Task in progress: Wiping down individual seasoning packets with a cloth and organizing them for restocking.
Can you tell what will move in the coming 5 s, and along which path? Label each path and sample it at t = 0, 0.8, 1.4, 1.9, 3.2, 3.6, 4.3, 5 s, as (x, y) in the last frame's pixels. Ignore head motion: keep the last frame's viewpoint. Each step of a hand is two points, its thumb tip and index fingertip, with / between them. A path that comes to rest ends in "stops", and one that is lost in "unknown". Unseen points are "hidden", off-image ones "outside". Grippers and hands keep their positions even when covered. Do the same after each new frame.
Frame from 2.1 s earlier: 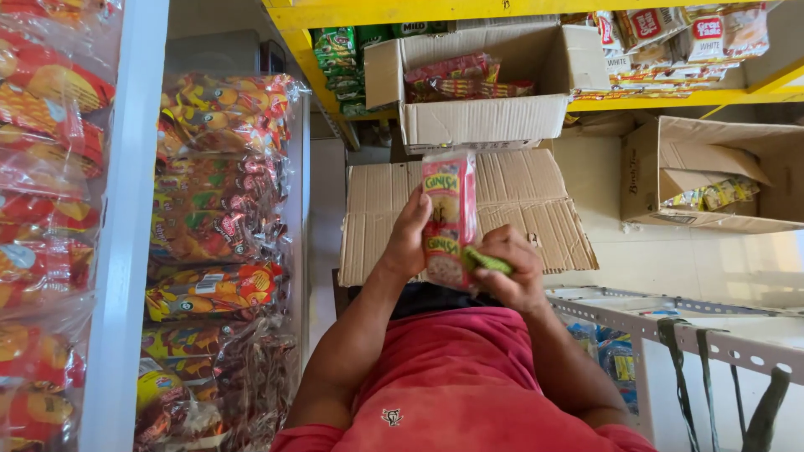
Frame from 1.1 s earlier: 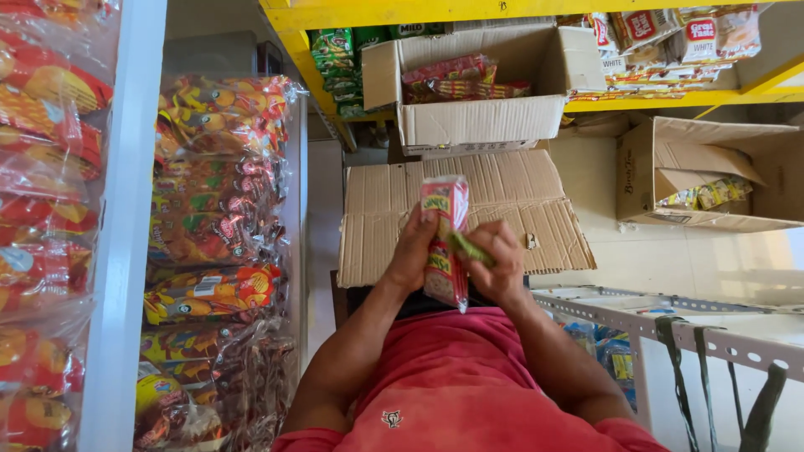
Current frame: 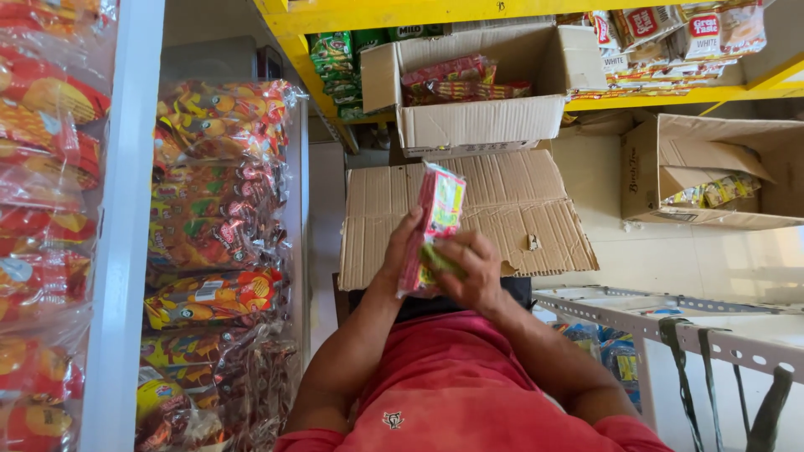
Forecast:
red Ginisa seasoning pack: (431, 229) (440, 245) (420, 230) (446, 255) (427, 234) (435, 249) (439, 246) (443, 244)
green cloth: (441, 260) (462, 238) (446, 280) (451, 184) (449, 231) (437, 200) (469, 185) (474, 223)
left hand: (417, 207)/(443, 210) (423, 209)/(451, 212) (399, 195)/(418, 201) (433, 228)/(451, 222) (412, 210)/(435, 200) (418, 208)/(443, 207) (411, 214)/(442, 209) (417, 213)/(438, 202)
right hand: (435, 256)/(438, 255) (453, 240)/(456, 224) (436, 284)/(436, 264) (446, 190)/(449, 170) (440, 230)/(447, 215) (431, 200)/(437, 183) (460, 188)/(468, 176) (460, 220)/(467, 208)

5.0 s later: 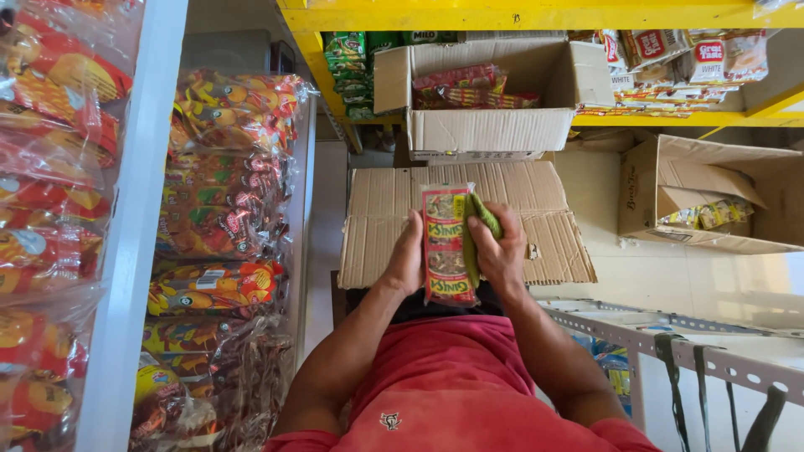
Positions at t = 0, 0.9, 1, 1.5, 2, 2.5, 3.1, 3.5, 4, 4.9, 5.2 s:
red Ginisa seasoning pack: (448, 245) (454, 266) (448, 259) (445, 248) (431, 234) (455, 258) (442, 229) (448, 243) (439, 229) (431, 212) (422, 208)
green cloth: (480, 226) (484, 206) (479, 212) (476, 242) (468, 257) (488, 204) (477, 262) (483, 200) (465, 256) (460, 267) (472, 274)
left hand: (425, 212)/(446, 203) (454, 238)/(455, 224) (445, 229)/(446, 219) (444, 224)/(445, 210) (433, 209)/(432, 198) (460, 238)/(459, 223) (449, 211)/(444, 200) (458, 227)/(449, 215) (446, 214)/(436, 204) (431, 198)/(425, 189) (404, 187)/(413, 182)
right hand: (466, 222)/(474, 211) (477, 201)/(486, 189) (471, 212)/(479, 201) (469, 233)/(473, 222) (455, 247)/(458, 236) (480, 200)/(482, 191) (466, 256)/(474, 236) (478, 198)/(485, 184) (452, 248)/(464, 231) (450, 263)/(460, 247) (458, 275)/(462, 257)

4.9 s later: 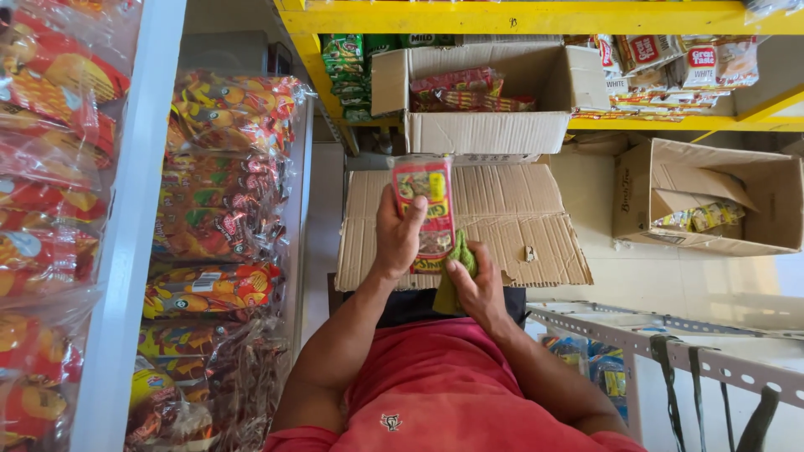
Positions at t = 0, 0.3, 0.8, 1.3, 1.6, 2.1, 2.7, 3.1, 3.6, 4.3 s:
red Ginisa seasoning pack: (426, 213) (418, 209) (436, 234) (431, 234) (423, 227) (433, 246) (447, 217) (426, 195) (428, 114) outside
green cloth: (455, 269) (467, 276) (459, 268) (443, 229) (432, 262) (450, 191) (454, 153) (470, 107) (476, 65) (476, 65)
left hand: (427, 199)/(421, 191) (400, 189)/(408, 184) (416, 210)/(426, 194) (417, 208)/(443, 215) (404, 205)/(435, 206) (423, 219)/(440, 211) (435, 186)/(458, 190) (408, 179)/(425, 181) (424, 107)/(418, 104) outside
right hand: (445, 265)/(454, 249) (452, 277)/(457, 259) (464, 262)/(453, 243) (434, 240)/(443, 223) (427, 269)/(432, 249) (444, 196)/(453, 185) (440, 184)/(449, 171) (468, 144)/(474, 132) (465, 121)/(457, 110) outside

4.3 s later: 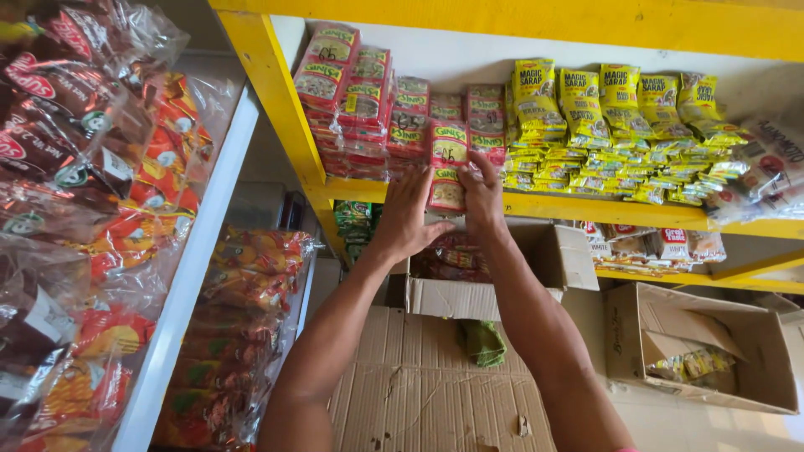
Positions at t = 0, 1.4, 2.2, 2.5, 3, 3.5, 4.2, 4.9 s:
red Ginisa seasoning pack: (447, 166) (448, 153) (450, 141) (454, 158) (454, 158) (454, 158) (454, 158) hidden
green cloth: (481, 342) (481, 342) (481, 342) (481, 342) (481, 342) (547, 394) (541, 394) outside
red Ginisa seasoning pack: (450, 242) (450, 242) (450, 242) (450, 242) (450, 242) (450, 242) (481, 270) (415, 427)
left hand: (456, 224)/(434, 166) (445, 190)/(433, 154) (432, 172)/(438, 146) (452, 192)/(445, 157) (471, 375)/(475, 365) (476, 301)/(478, 285) (493, 279)/(493, 262) (378, 422)/(417, 411)
right hand: (465, 167)/(472, 151) (455, 190)/(457, 158) (461, 180)/(462, 150) (474, 211)/(480, 190) (470, 404)/(484, 374) (500, 416)/(510, 405) (487, 411)/(497, 381) outside/(525, 442)

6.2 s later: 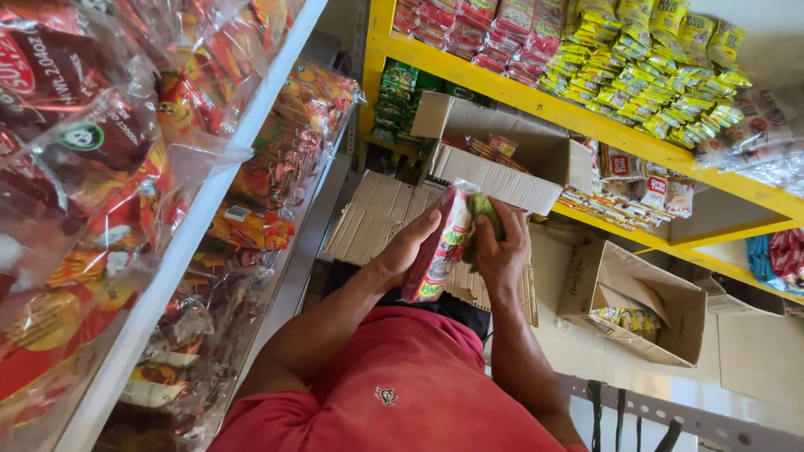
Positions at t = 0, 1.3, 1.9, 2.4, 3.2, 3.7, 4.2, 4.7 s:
green cloth: (484, 220) (436, 257) (457, 199) (451, 227) (448, 267) (498, 188) (479, 266) (480, 266)
red Ginisa seasoning pack: (440, 244) (443, 216) (439, 225) (451, 217) (439, 196) (451, 236) (450, 220) (452, 241)
left hand: (447, 215)/(462, 192) (434, 188)/(460, 186) (433, 190)/(455, 197) (441, 186)/(461, 190) (410, 158)/(450, 157) (435, 195)/(468, 200) (421, 184)/(459, 190) (459, 223)/(454, 209)
right hand: (478, 217)/(490, 199) (432, 267)/(440, 247) (451, 204)/(463, 187) (446, 231)/(454, 212) (441, 271)/(451, 253) (488, 195)/(502, 182) (474, 260)/(477, 243) (464, 265)/(476, 249)

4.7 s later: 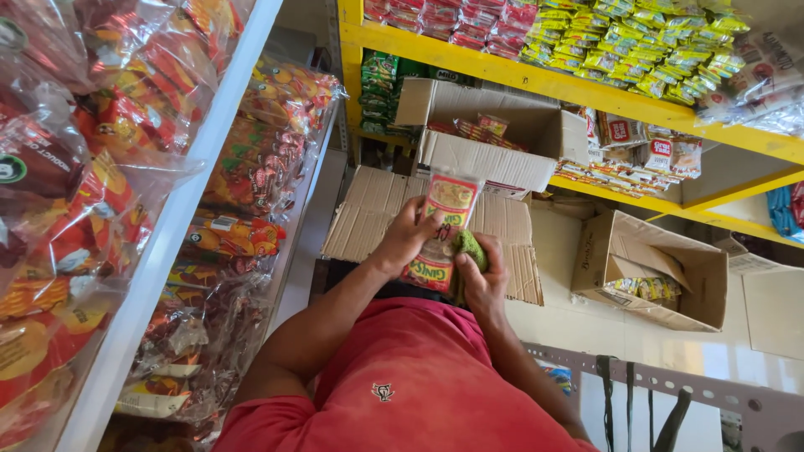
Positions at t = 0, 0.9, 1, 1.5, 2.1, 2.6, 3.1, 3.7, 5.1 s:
green cloth: (467, 255) (480, 219) (463, 257) (511, 188) (480, 245) (494, 210) (469, 227) (456, 224) (485, 198)
red Ginisa seasoning pack: (441, 232) (442, 228) (436, 215) (456, 245) (453, 217) (452, 227) (442, 228) (447, 228) (446, 238)
left hand: (443, 214)/(438, 200) (443, 211)/(440, 187) (436, 201)/(432, 178) (458, 229)/(456, 205) (450, 195)/(448, 177) (443, 201)/(454, 191) (423, 189)/(461, 198) (435, 197)/(458, 196) (438, 205)/(462, 205)
right hand: (456, 256)/(465, 238) (465, 220)/(472, 210) (451, 252)/(458, 241) (500, 188)/(511, 179) (468, 246)/(477, 231) (482, 212)/(482, 206) (462, 229)/(469, 211) (449, 223)/(458, 205) (476, 200)/(489, 185)

